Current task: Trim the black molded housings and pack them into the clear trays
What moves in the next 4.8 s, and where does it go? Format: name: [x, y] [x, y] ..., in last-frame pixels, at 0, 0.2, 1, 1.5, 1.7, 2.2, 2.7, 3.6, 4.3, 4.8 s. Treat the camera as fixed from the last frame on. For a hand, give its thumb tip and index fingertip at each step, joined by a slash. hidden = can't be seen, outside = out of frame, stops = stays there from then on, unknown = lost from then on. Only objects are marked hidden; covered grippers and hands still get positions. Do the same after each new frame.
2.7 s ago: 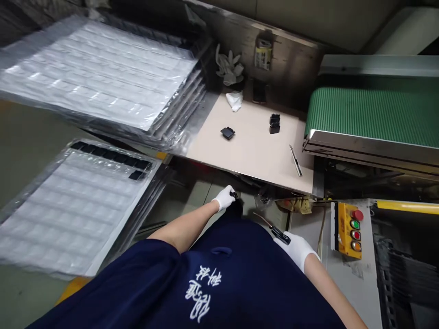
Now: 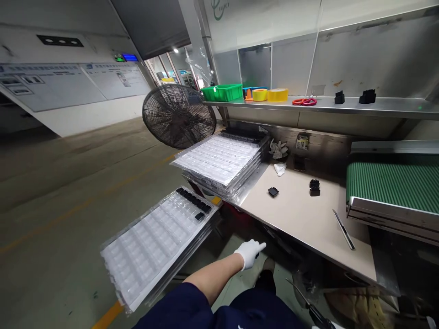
black air blow gun with bent nozzle: hidden hidden [384, 325] [359, 311] [352, 310] [321, 283] [292, 247] [297, 268] [295, 249] [264, 233]
black molded housing: [257, 254] [263, 256] [313, 273] [308, 277] [307, 283] [294, 268] [265, 238] [277, 250] [232, 215] [204, 194]
left hand: [263, 260]/[265, 250] [270, 257]/[271, 249] [308, 284]/[321, 276] [302, 285]/[318, 280] [301, 293]/[317, 287] [297, 279]/[300, 285] [278, 256]/[273, 258] [284, 256]/[282, 264] [229, 214]/[249, 223] [206, 200]/[221, 201]

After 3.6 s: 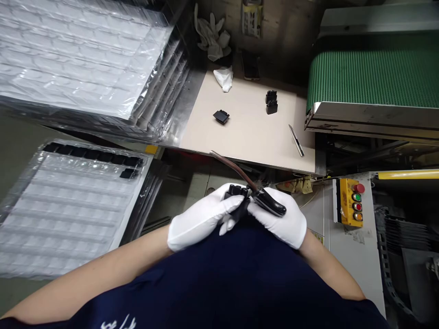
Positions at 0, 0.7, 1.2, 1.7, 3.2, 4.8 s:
black air blow gun with bent nozzle: [263, 197] [259, 180] [219, 171] [148, 158] [211, 181] [275, 214]
black molded housing: [237, 199] [146, 177] [77, 156] [54, 149] [111, 168] [114, 172]
black molded housing: [221, 117] [221, 117] [221, 117] [221, 117] [221, 117] [225, 179]
left hand: [248, 196]/[247, 200] [138, 168]/[187, 171] [82, 152]/[116, 147] [57, 144]/[100, 141] [118, 165]/[106, 163] [231, 180]/[230, 179]
right hand: [247, 206]/[248, 205] [241, 188]/[242, 190] [206, 181]/[212, 184] [146, 163]/[137, 158] [204, 184]/[207, 181] [276, 219]/[275, 221]

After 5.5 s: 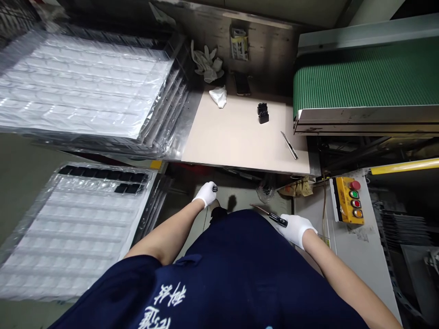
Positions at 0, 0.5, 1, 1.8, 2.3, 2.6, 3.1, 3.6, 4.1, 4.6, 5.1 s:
black air blow gun with bent nozzle: [276, 218] [276, 219] [272, 218] [270, 212] [270, 217] [268, 214] [268, 211] [268, 215] [312, 194] [311, 192] hidden
black molded housing: [214, 188] [214, 194] [201, 190] [212, 189] [211, 190] [205, 188] [216, 192] [226, 187] [228, 148] [208, 102] [205, 86]
left hand: [219, 187]/[217, 185] [218, 189]/[217, 186] [202, 180]/[204, 181] [216, 186]/[216, 182] [214, 187]/[214, 183] [211, 184]/[210, 181] [220, 192]/[220, 182] [229, 189]/[230, 180] [225, 160]/[236, 150] [207, 123]/[225, 114] [210, 109]/[226, 105]
right hand: [277, 224]/[280, 228] [278, 226]/[280, 229] [272, 226]/[274, 229] [270, 225]/[272, 226] [271, 226]/[273, 228] [267, 226]/[270, 227] [269, 225]/[272, 227] [270, 224]/[273, 226] [314, 185]/[312, 184] [314, 184]/[312, 181] [293, 181]/[294, 182]

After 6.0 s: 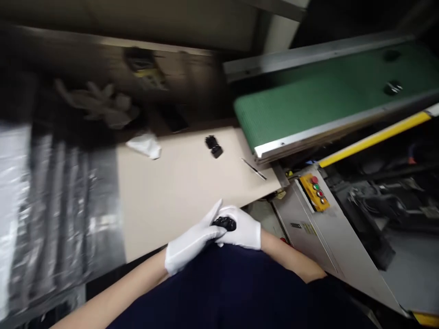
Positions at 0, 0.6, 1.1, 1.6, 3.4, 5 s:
black molded housing: hidden hidden hidden [432, 184] [314, 186] hidden
black molded housing: hidden hidden hidden [433, 214] [368, 198] [211, 193]
left hand: [226, 229]/[221, 202] [271, 231]/[261, 221] [303, 207]/[293, 205] [423, 192]/[414, 174] [319, 192]/[310, 188] unknown

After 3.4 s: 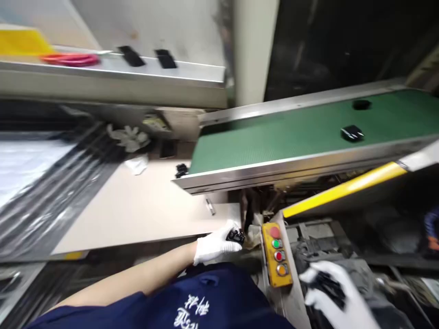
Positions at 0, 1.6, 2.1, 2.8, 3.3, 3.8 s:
black molded housing: [181, 168] hidden hidden [357, 254] outside outside
black molded housing: [180, 175] hidden [235, 272] outside outside outside
black molded housing: [329, 288] [159, 216] hidden hidden hidden hidden

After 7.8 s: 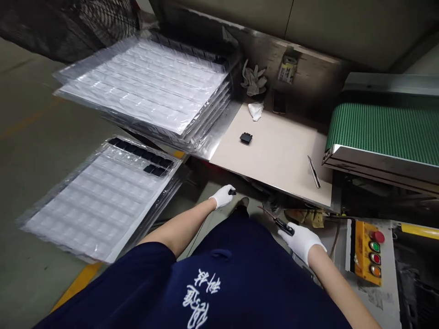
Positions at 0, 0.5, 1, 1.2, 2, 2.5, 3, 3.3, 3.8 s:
black air blow gun with bent nozzle: [283, 226] [283, 222] [276, 227] [273, 219] [277, 221] [267, 214] [274, 208] [304, 206] [306, 214]
black molded housing: [232, 192] [227, 196] [222, 190] [226, 191] [218, 189] [205, 184] [220, 181] [248, 192] [266, 203]
left hand: [236, 194]/[235, 190] [232, 196]/[232, 192] [229, 188]/[228, 186] [231, 190]/[230, 187] [224, 187]/[223, 185] [212, 181]/[212, 180] [229, 180]/[229, 179] [250, 193]/[258, 185] [271, 207]/[278, 200]
right hand: [280, 231]/[284, 236] [279, 230]/[281, 233] [272, 231]/[275, 235] [269, 226]/[272, 227] [271, 229]/[273, 231] [263, 220]/[264, 222] [269, 216]/[269, 219] [285, 205]/[282, 204] [283, 214]/[280, 210]

